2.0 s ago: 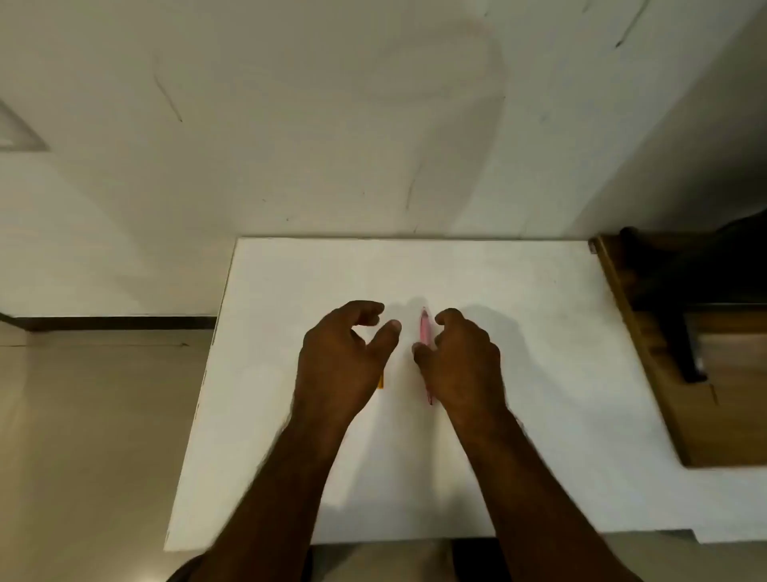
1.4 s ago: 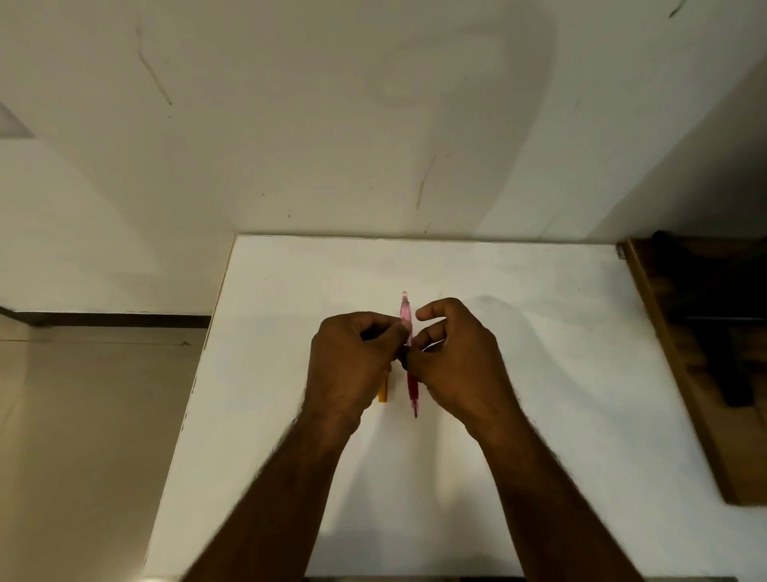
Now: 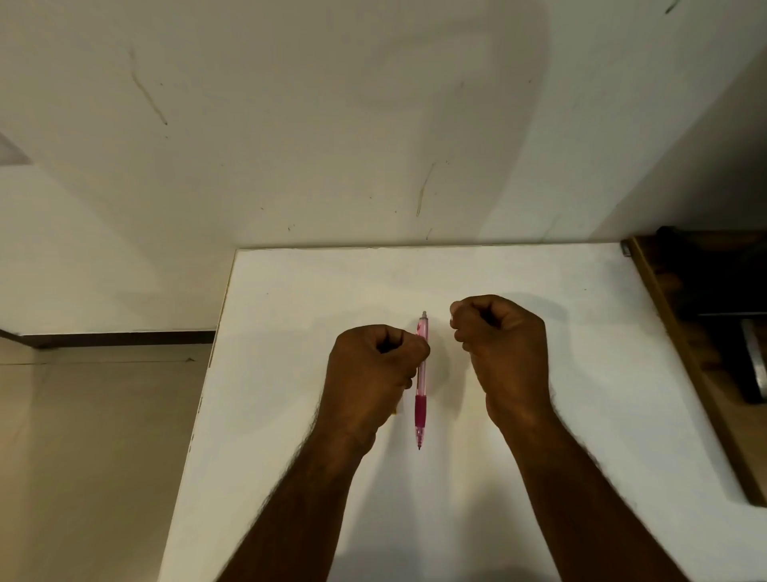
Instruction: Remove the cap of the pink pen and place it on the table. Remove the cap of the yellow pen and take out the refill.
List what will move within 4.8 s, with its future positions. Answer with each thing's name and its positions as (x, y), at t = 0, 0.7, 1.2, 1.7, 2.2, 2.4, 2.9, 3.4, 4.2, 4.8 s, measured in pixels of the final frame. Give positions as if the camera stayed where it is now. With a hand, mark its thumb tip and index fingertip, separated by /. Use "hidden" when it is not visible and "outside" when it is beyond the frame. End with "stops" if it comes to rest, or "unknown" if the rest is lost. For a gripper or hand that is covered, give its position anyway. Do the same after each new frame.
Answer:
pink mechanical pencil: (422, 379) (418, 384) (424, 387) (430, 399) (424, 397) (419, 396) (427, 395) (439, 389) (423, 408) (423, 408)
small translucent pink cap: (453, 311) hidden hidden (441, 330) stops
tiny grey eraser plug: (424, 314) (424, 318) (430, 322) (442, 328) (453, 335) stops
yellow lead refill tube: (393, 408) (393, 408) (393, 408) (393, 408) (393, 408) (393, 408) (393, 408) (386, 370) (361, 359) (353, 358)
small orange cap: hidden hidden hidden hidden hidden hidden hidden (388, 356) (391, 357) (378, 384)
left hand: (421, 330)/(424, 350) (420, 339)/(422, 356) (424, 344)/(428, 360) (434, 354)/(435, 369) (427, 353)/(428, 367) (425, 353)/(426, 366) (416, 347)/(412, 360) (399, 372)/(374, 371) (369, 367)/(355, 365) (377, 363)/(359, 355)
right hand: (458, 308)/(452, 308) (445, 336)/(447, 329) (450, 311)/(445, 317) (458, 306)/(450, 313) (461, 323)/(464, 338) (486, 296)/(485, 310) (414, 380)/(433, 375) (416, 371)/(443, 362) (391, 349)/(397, 346) (388, 339)/(374, 342)

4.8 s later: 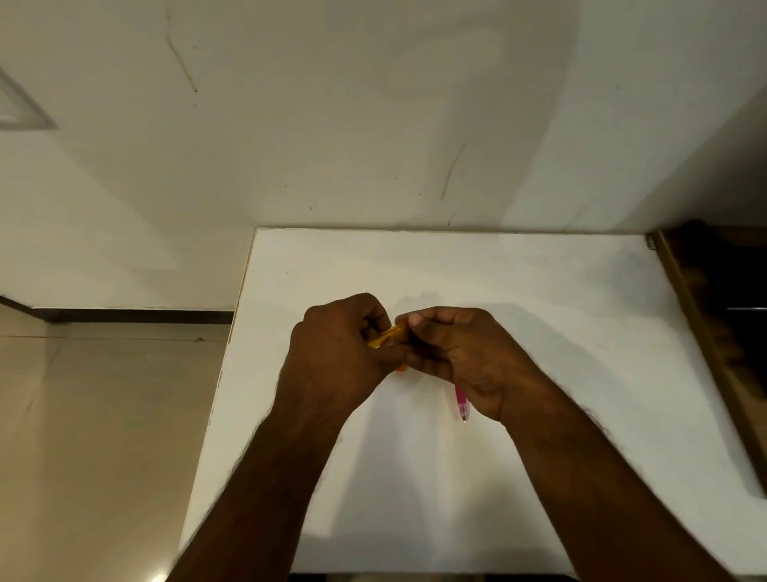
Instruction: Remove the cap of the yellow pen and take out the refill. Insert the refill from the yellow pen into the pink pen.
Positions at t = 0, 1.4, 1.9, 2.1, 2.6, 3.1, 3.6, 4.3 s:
yellow lead refill tube: (382, 337) (395, 326) (402, 324) (407, 320) (406, 318) (405, 338) hidden hidden
thin pencil lead refill: hidden hidden hidden (429, 307) (442, 293) (457, 296) (449, 301) (473, 297)
left hand: (404, 344)/(386, 335) (406, 335)/(405, 324) (401, 336)/(404, 323) (405, 330)/(404, 320) (411, 322)/(408, 315) (399, 333)/(396, 326) (453, 311)/(437, 294) (473, 318)/(446, 313)
right hand: (414, 322)/(399, 324) (427, 326)/(414, 319) (434, 309)/(436, 291) (437, 295)/(448, 277) (466, 278)/(473, 252) (489, 281)/(505, 256) (474, 281)/(490, 255) (489, 284)/(488, 284)

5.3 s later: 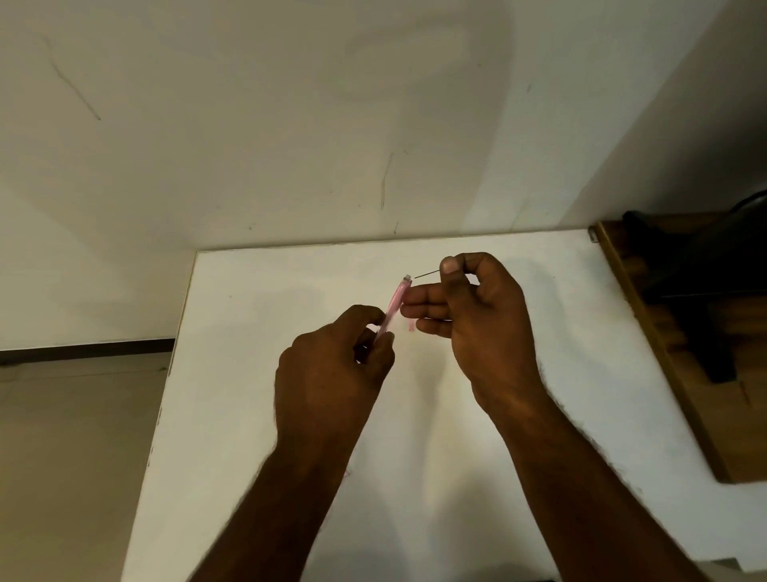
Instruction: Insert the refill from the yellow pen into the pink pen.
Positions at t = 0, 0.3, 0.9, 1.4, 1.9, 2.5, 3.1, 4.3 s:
pink mechanical pencil: (387, 320) (365, 322) stops
small translucent pink cap: (411, 324) (411, 324) (411, 324) (411, 324) (411, 324) (411, 324) (411, 324) (415, 281)
thin pencil lead refill: (428, 274) (416, 277) (408, 282) hidden hidden hidden hidden hidden
left hand: (388, 330)/(384, 316) (365, 329)/(364, 318) (367, 328)/(367, 317) (366, 329)/(367, 318) (367, 327)/(368, 317) (377, 329)/(375, 319) (376, 328)/(374, 319) (369, 327)/(370, 322)
right hand: (451, 258)/(440, 270) (437, 261)/(429, 274) (428, 284)/(414, 283) (427, 323)/(427, 310) (428, 282)/(428, 255) (420, 283)/(431, 269) (414, 282)/(424, 266) (428, 280)/(423, 266)

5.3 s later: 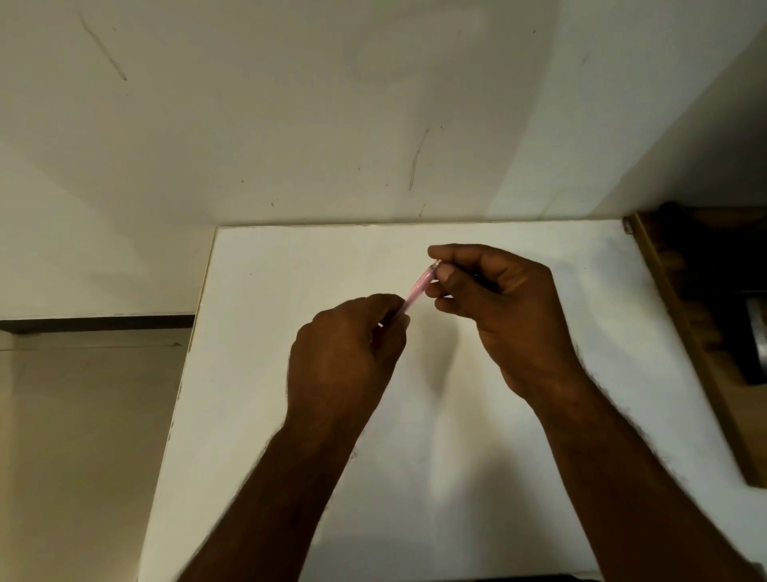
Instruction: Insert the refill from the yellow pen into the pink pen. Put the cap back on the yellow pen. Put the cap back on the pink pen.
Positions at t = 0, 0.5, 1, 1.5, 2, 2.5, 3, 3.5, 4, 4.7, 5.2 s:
pink mechanical pencil: (406, 305) (432, 332) (434, 375) (435, 353) (435, 353) (435, 353) (435, 353) (432, 349) (436, 307) (459, 291) (457, 289)
small translucent pink cap: (436, 264) (428, 273) (419, 293) (421, 291) (421, 291) hidden hidden hidden (443, 249) (501, 245) (499, 238)
yellow lead refill tube: hidden (364, 342) (364, 342) (369, 339) (374, 333) (381, 323) (378, 325) (382, 339) (377, 364) stops
small orange cap: hidden (368, 367) (368, 367) (391, 337) (415, 306) (409, 303) (408, 310) (384, 322) (378, 326) hidden hidden
left hand: (404, 311)/(405, 306) (351, 304)/(358, 304) (341, 317)/(343, 311) (361, 328)/(350, 317) (372, 339)/(366, 334) (383, 328)/(382, 323) (384, 327)/(380, 322) (392, 343)/(375, 351) (388, 321)/(359, 342) (381, 298)/(362, 303) (386, 306)/(368, 308)
right hand: (446, 271)/(437, 246) (415, 304)/(436, 288) (398, 318)/(414, 307) (383, 348)/(387, 348) (417, 306)/(421, 296) (416, 305)/(415, 296) (414, 308)/(412, 300) (421, 305)/(418, 285) (442, 282)/(426, 281) (500, 233)/(475, 273) (497, 234)/(468, 269)

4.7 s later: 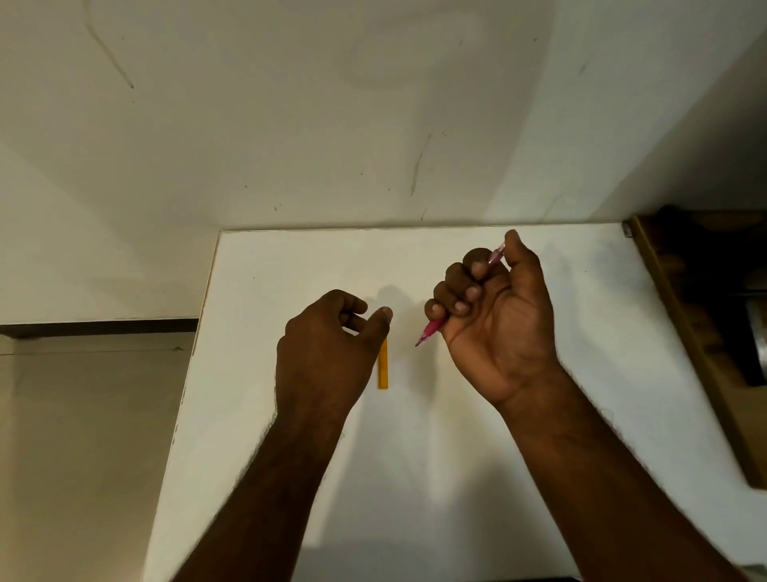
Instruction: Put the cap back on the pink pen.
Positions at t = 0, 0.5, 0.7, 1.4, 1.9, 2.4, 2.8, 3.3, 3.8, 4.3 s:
right hand: (502, 237)/(477, 276) (498, 238)/(471, 273) (502, 240)/(478, 275) (505, 247)/(485, 279) (493, 246)/(464, 251) (502, 247)/(474, 290) (498, 247)/(470, 294) (499, 244)/(465, 290) (508, 242)/(461, 287) (497, 246)/(467, 290)

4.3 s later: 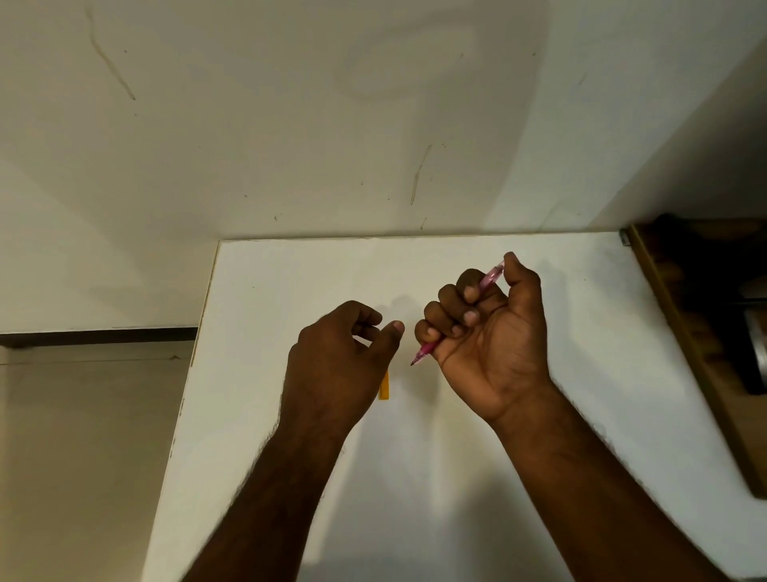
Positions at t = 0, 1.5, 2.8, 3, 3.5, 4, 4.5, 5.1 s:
small translucent pink cap: (501, 266) (491, 242) (501, 258) (505, 253) (505, 255) (514, 256) (514, 257) (505, 263)
right hand: (499, 257)/(470, 301) (484, 259)/(457, 269) (499, 255)/(476, 306) (506, 249)/(471, 301) (503, 252)/(477, 303) (517, 250)/(478, 301) (522, 251)/(477, 305) (503, 253)/(479, 310)

